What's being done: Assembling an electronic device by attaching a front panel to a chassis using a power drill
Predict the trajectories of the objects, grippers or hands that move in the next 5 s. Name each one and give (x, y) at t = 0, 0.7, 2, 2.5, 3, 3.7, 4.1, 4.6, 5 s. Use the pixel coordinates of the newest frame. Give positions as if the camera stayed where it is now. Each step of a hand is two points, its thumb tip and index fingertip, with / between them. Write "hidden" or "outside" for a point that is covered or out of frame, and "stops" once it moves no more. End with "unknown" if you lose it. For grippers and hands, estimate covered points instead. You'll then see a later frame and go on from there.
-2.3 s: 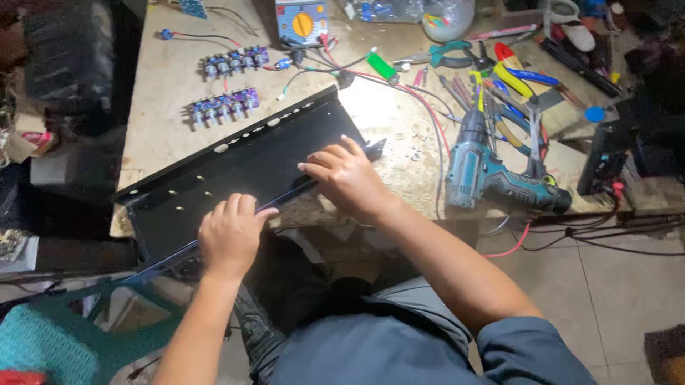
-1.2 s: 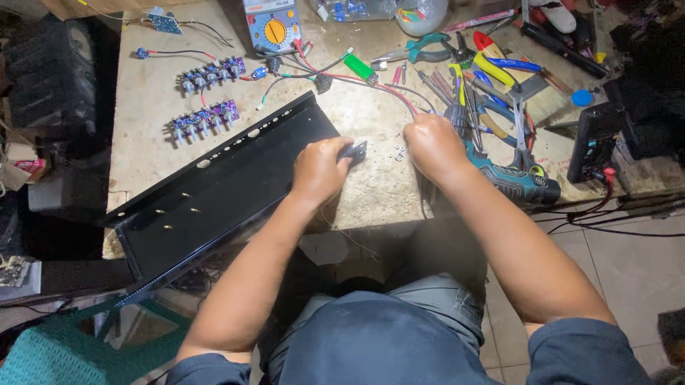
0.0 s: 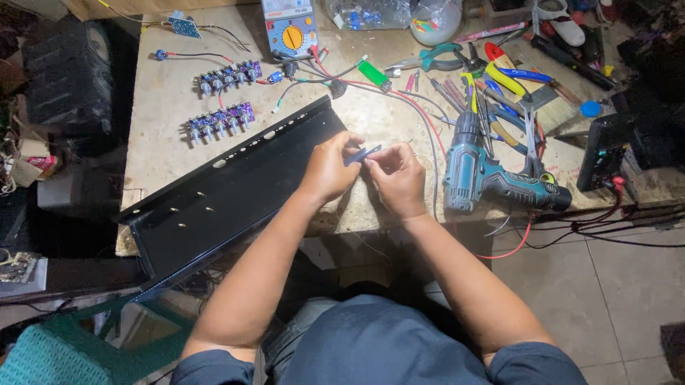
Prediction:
teal cordless drill: (485, 173) (485, 173) (485, 173) (481, 171) (503, 254) (460, 239) (446, 244) stops
right hand: (366, 161)/(379, 157) (368, 157)/(380, 156) (386, 176)/(384, 160) (504, 205)/(487, 153) (459, 272)/(484, 226) (417, 252)/(399, 253) (413, 251)/(400, 246) (413, 249)/(395, 241) (414, 255)/(398, 250)

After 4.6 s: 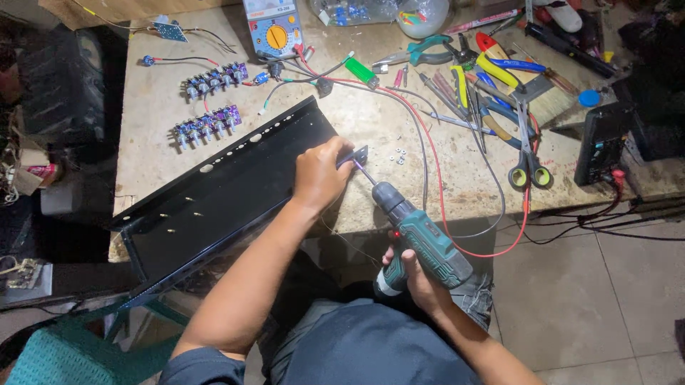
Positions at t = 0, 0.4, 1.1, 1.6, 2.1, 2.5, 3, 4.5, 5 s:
teal cordless drill: (424, 246) (425, 248) (480, 267) (481, 267) (483, 258) (475, 255) (483, 252) (421, 247) (422, 248)
black metal chassis with blue front panel: (229, 195) (229, 196) (245, 192) (245, 192) (245, 192) (245, 192) (245, 192) (228, 191) (225, 190)
left hand: (351, 165)/(350, 149) (352, 166)/(352, 149) (457, 233)/(466, 198) (481, 224)/(479, 212) (470, 220)/(477, 211) (468, 219)/(466, 215) (385, 152)/(380, 159) (339, 157)/(334, 140) (336, 157)/(325, 145)
right hand: (403, 250)/(387, 241) (405, 256)/(389, 251) (470, 285)/(428, 274) (444, 274)/(475, 255) (477, 260)/(480, 233) (461, 258)/(477, 232) (475, 254)/(487, 237) (399, 255)/(384, 261) (405, 256)/(386, 259)

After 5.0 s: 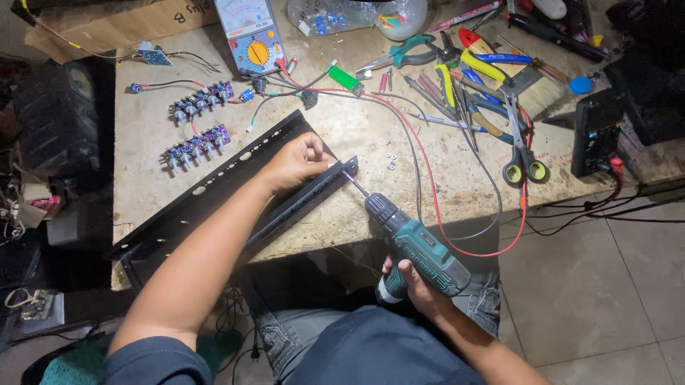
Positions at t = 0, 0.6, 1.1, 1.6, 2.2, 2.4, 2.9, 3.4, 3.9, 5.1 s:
left hand: (330, 165)/(317, 154) (330, 164)/(315, 153) (328, 164)/(317, 154) (334, 172)/(314, 157) (337, 170)/(317, 155) (338, 174)/(319, 153) (336, 171)/(318, 155) (335, 172)/(317, 158) (335, 171)/(315, 158) (344, 166)/(328, 152)
right hand: (404, 261)/(386, 265) (401, 263)/(382, 270) (401, 263)/(381, 269) (406, 259)/(381, 246) (390, 258)/(378, 264) (391, 249)/(379, 256) (393, 253)/(381, 251) (407, 261)/(377, 262) (404, 260)/(380, 251) (416, 256)/(391, 256)

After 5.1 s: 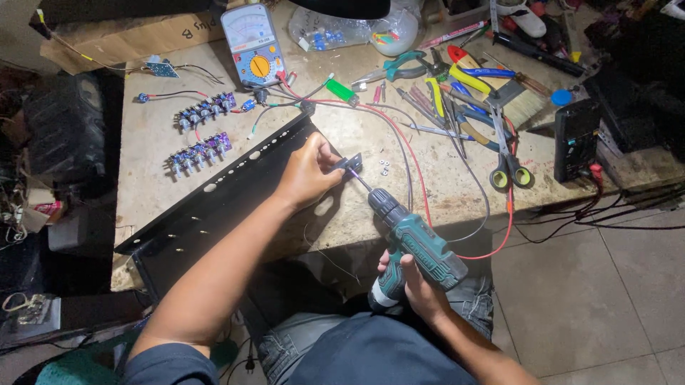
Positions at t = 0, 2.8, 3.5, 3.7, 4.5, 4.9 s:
teal cordless drill: (420, 244) (497, 378) outside (525, 384) (493, 349) (471, 347)
black metal chassis with blue front panel: (227, 206) hidden (231, 221) stops
left hand: (339, 171)/(324, 158) (410, 189)/(425, 197) (369, 194)/(368, 185) (385, 182)/(381, 171) (384, 162)/(387, 163) (369, 164)/(368, 153)
right hand: (406, 257)/(384, 259) outside/(481, 379) outside/(487, 360) outside/(476, 351) (470, 363)/(444, 345) (447, 361)/(424, 343)

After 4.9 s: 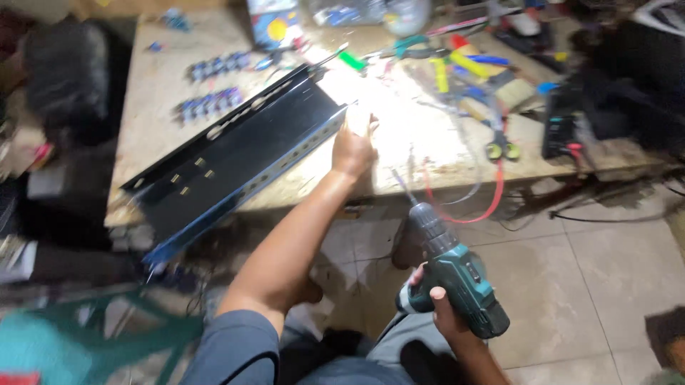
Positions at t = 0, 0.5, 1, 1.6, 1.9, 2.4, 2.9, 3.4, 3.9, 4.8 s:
teal cordless drill: (457, 278) (299, 303) (242, 326) (227, 328) (236, 323) (228, 328) (232, 323) (226, 333) (232, 325) (243, 309)
left hand: (373, 124)/(373, 114) (119, 248)/(104, 250) (135, 243)/(131, 232) (152, 234)/(139, 223) (156, 233)/(141, 221) (152, 236)/(136, 227) (145, 241)/(135, 240) (139, 241)/(135, 242) (146, 236)/(141, 241) (148, 229)/(135, 235)
right hand: (436, 286)/(414, 281) (276, 334)/(299, 296) (218, 351)/(237, 335) (200, 353)/(221, 339) (208, 351)/(234, 323) (206, 354)/(228, 316) (216, 347)/(225, 328) (212, 351)/(213, 332) (212, 349)/(225, 323) (229, 325)/(228, 305)

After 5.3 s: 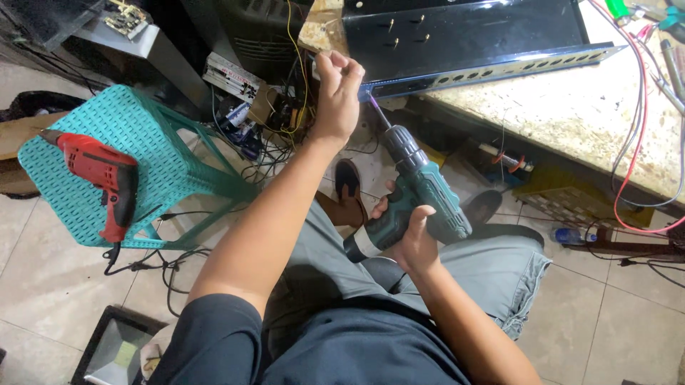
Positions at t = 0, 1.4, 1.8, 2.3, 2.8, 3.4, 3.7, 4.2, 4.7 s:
teal cordless drill: (420, 198) (660, 189) outside outside outside outside outside outside outside
left hand: (355, 69)/(345, 67) (576, 114)/(588, 97) (593, 100)/(599, 91) (567, 97)/(583, 82) (644, 73)/(627, 65) (594, 81)/(590, 78) (614, 84)/(611, 83) (676, 178)/outside outside
right hand: (432, 211)/(386, 186) outside/(629, 168) outside/(676, 150) outside outside/(678, 148) outside/(667, 179) outside outside outside

